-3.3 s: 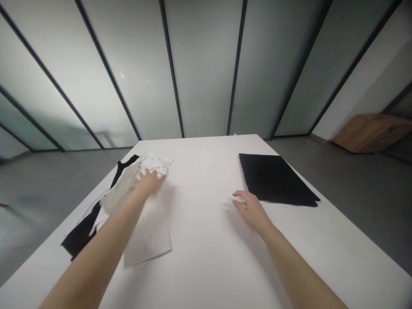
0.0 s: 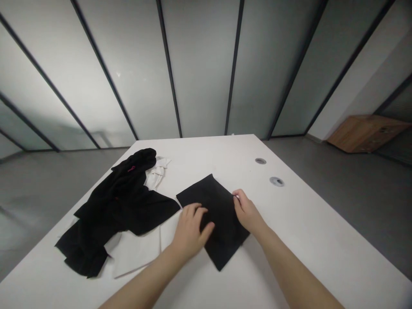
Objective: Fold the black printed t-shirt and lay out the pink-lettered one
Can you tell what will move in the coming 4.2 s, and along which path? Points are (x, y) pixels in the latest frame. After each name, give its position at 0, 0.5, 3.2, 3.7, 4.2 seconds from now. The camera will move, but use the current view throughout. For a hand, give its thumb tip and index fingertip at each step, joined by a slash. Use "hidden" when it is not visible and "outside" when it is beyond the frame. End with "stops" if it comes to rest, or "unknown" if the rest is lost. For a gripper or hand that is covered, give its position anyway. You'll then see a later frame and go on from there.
black Nike t-shirt: (216, 216) (217, 225) (132, 185) (129, 189) (129, 189)
left hand: (211, 226)/(206, 210) (172, 193)/(172, 191) (142, 208)/(149, 208) (181, 211)/(179, 202) (189, 207)/(186, 195)
right hand: (232, 197)/(229, 199) (232, 210)/(228, 208) (220, 206)/(222, 211) (222, 206)/(223, 209) (215, 205)/(211, 204)

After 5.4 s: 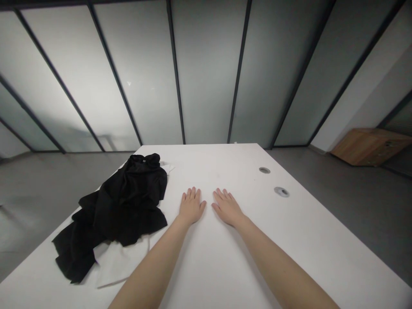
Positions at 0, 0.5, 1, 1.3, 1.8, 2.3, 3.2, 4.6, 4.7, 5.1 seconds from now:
black Nike t-shirt: (134, 193) (134, 193) (134, 193) (134, 193) (134, 193) (135, 188) (138, 189) (213, 210) (214, 210) (217, 209)
left hand: (204, 202)/(199, 190) (204, 202)/(199, 190) (204, 202)/(198, 190) (204, 202)/(199, 191) (177, 182)/(178, 185) (158, 191)/(153, 195) (166, 179)/(167, 185) (176, 202)/(174, 201) (179, 208)/(177, 206) (180, 192)/(178, 191)
right hand: (214, 204)/(214, 193) (214, 204)/(215, 192) (214, 204)/(214, 192) (214, 204)/(214, 193) (213, 206)/(206, 205) (201, 228)/(195, 231) (205, 202)/(202, 203) (255, 205)/(254, 204) (262, 195)/(263, 195) (254, 180)/(259, 174)

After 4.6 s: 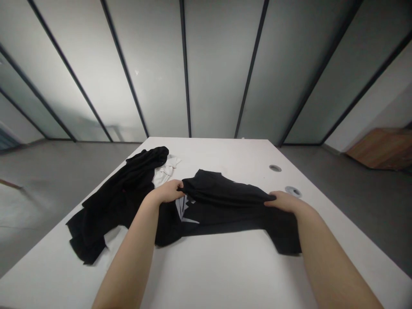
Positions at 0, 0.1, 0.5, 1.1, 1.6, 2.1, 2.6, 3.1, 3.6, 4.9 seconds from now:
black Nike t-shirt: (222, 206) (223, 206) (225, 205) (229, 239) (224, 220) (221, 212) (219, 211) (220, 210) (229, 196) (220, 183)
left hand: (184, 195)/(182, 194) (187, 201)/(184, 199) (188, 185)/(185, 183) (220, 213)/(206, 232) (202, 196)/(194, 193) unknown
right hand: (265, 203)/(264, 202) (273, 194)/(274, 193) (266, 177)/(272, 171) (237, 224)/(246, 231) (242, 194)/(245, 188) (242, 194)/(247, 187) (240, 194)/(241, 187) (236, 196)/(247, 185) (244, 192)/(245, 186) (224, 209)/(222, 209)

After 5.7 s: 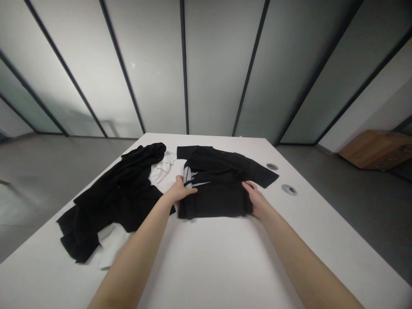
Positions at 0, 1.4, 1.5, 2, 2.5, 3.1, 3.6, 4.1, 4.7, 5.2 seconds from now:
black Nike t-shirt: (218, 182) (221, 170) (222, 171) (220, 184) (220, 190) (220, 184) (219, 188) (221, 183) (222, 175) (222, 176)
left hand: (195, 189)/(185, 180) (170, 167)/(170, 162) (174, 173)/(175, 166) (179, 187)/(175, 187) (181, 179)/(176, 196) (187, 190)/(178, 196) (186, 193)/(177, 199) (182, 181)/(174, 188) (184, 181)/(178, 185) (183, 176)/(178, 182)
right hand: (244, 183)/(239, 180) (273, 183)/(275, 180) (265, 187)/(265, 180) (262, 188)/(260, 195) (256, 193)/(261, 207) (255, 192)/(258, 203) (253, 197)/(264, 210) (259, 192)/(272, 203) (256, 187)/(263, 200) (253, 189)/(256, 197)

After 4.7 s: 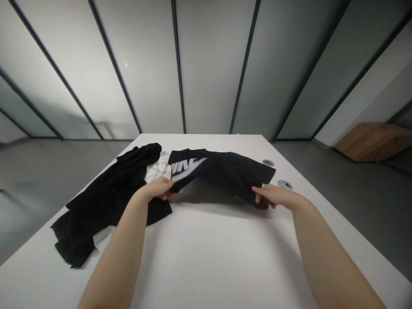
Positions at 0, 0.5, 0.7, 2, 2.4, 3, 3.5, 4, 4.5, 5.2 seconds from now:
black Nike t-shirt: (218, 173) (217, 173) (217, 178) (218, 168) (217, 183) (221, 163) (219, 175) (210, 162) (213, 193) (210, 145)
left hand: (179, 181)/(174, 185) (178, 176)/(174, 182) (175, 172)/(171, 177) (164, 168)/(163, 166) (165, 196)/(167, 200) (167, 163)/(169, 160) (195, 187)/(201, 182) (182, 172)/(185, 166) (174, 221)/(178, 222) unknown
right hand: (252, 183)/(259, 196) (249, 185)/(253, 193) (262, 173)/(261, 178) (268, 177)/(265, 176) (260, 184)/(278, 197) unknown

